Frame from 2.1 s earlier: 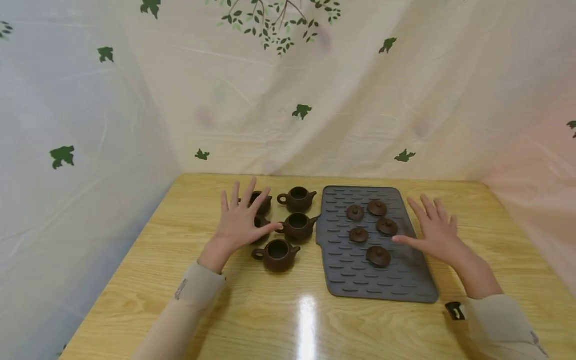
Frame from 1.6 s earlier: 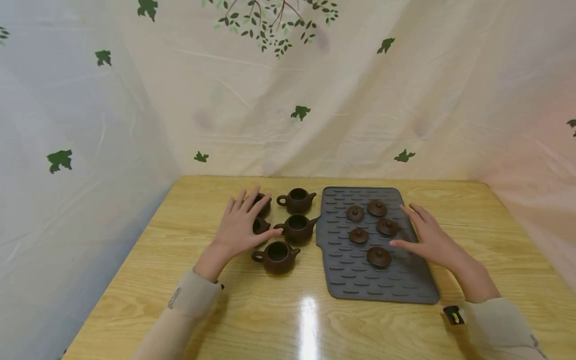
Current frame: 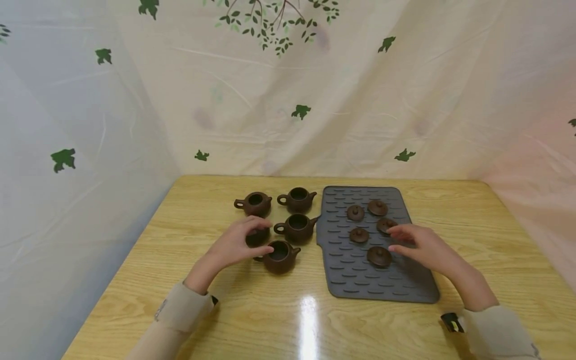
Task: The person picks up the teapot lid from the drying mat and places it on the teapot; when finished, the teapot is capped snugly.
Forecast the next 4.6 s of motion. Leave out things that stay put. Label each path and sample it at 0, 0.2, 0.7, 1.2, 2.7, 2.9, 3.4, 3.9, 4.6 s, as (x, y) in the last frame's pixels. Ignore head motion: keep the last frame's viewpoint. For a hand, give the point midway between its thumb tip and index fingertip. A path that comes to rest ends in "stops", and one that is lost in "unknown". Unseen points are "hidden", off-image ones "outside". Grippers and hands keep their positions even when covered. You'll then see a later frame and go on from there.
brown clay teapot lid: (379, 257) (379, 257) (379, 257) (379, 257) (370, 255) (367, 254) (361, 252) (345, 247) (319, 248)
left hand: (274, 237) (274, 240) (272, 245) (272, 248) (273, 252) (273, 252) (270, 252) (261, 254) (258, 255)
right hand: (388, 240) (386, 242) (382, 244) (378, 248) (373, 251) (370, 250) (363, 249) (347, 245) (320, 245)

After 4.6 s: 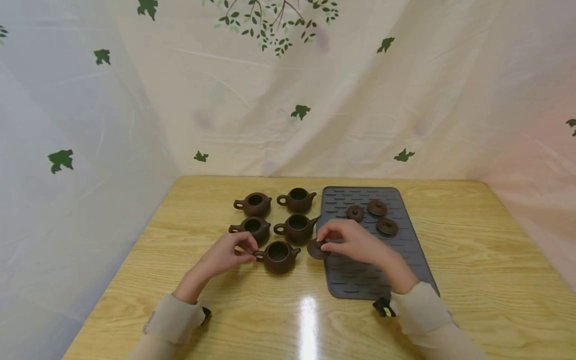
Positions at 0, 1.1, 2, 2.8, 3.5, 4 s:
brown clay teapot lid: (319, 248) (290, 252) (279, 250) stops
right hand: (320, 245) (291, 247) (280, 246) (278, 247) (289, 241) (311, 232)

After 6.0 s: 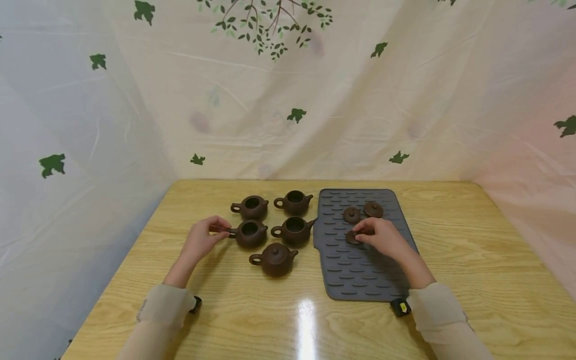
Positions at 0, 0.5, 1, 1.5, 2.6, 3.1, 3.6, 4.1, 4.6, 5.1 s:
brown clay teapot lid: (355, 237) (355, 236) (352, 232) (342, 225) (311, 220) (290, 221) (267, 224) (253, 230) stops
right hand: (355, 234) (355, 233) (352, 228) (342, 221) (310, 216) (289, 217) (265, 220) (251, 225) stops

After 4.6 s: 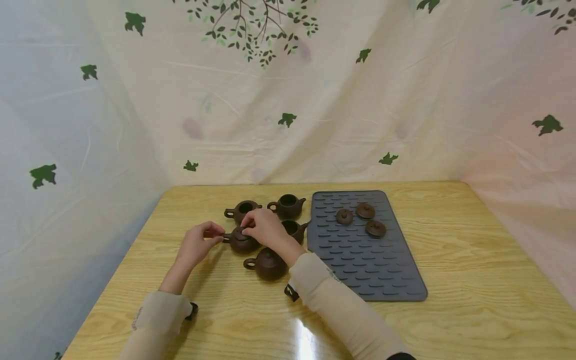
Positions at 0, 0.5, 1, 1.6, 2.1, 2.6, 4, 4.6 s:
left hand: (223, 235) (223, 233) (225, 224) (244, 223) (251, 223) (260, 222) (268, 230) (268, 230)
right hand: (242, 229) (242, 228) (257, 220) (293, 211) (330, 208) (361, 211) (376, 224) (375, 223)

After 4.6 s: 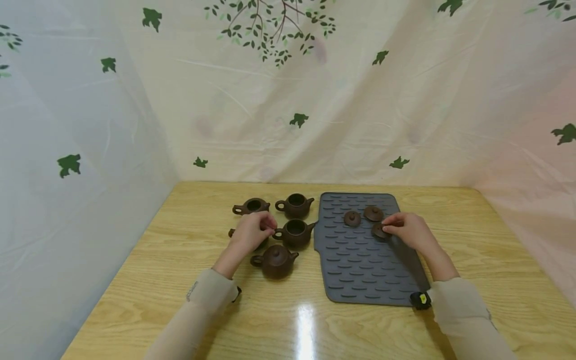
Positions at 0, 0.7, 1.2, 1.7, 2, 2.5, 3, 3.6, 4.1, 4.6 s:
brown clay teapot lid: (382, 230) (368, 224) (356, 220) (342, 218) (332, 217) (316, 218) (305, 221) (297, 226) stops
right hand: (383, 226) (370, 219) (358, 215) (344, 213) (334, 213) (318, 213) (305, 216) (296, 221) (295, 223) (305, 219)

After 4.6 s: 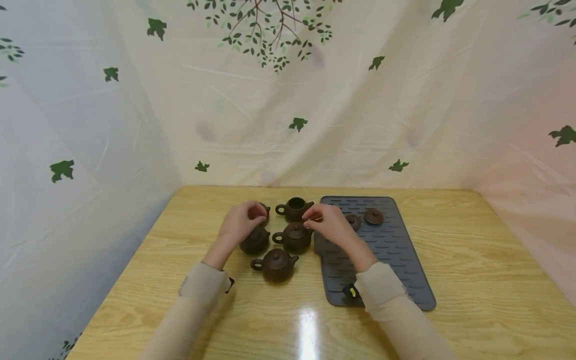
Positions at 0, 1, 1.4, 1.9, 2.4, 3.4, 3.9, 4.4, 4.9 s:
small brown clay teapot lid: (353, 222) (353, 222) (353, 222) (352, 223) (351, 222) (335, 208) (310, 201) (280, 201) (263, 207)
left hand: (267, 216) (240, 208) (241, 212) (242, 213) (243, 213) (246, 213) stops
right hand: (305, 221) (346, 212) (350, 215) (353, 219) (353, 220) (334, 204) (310, 198) (280, 198) (264, 203)

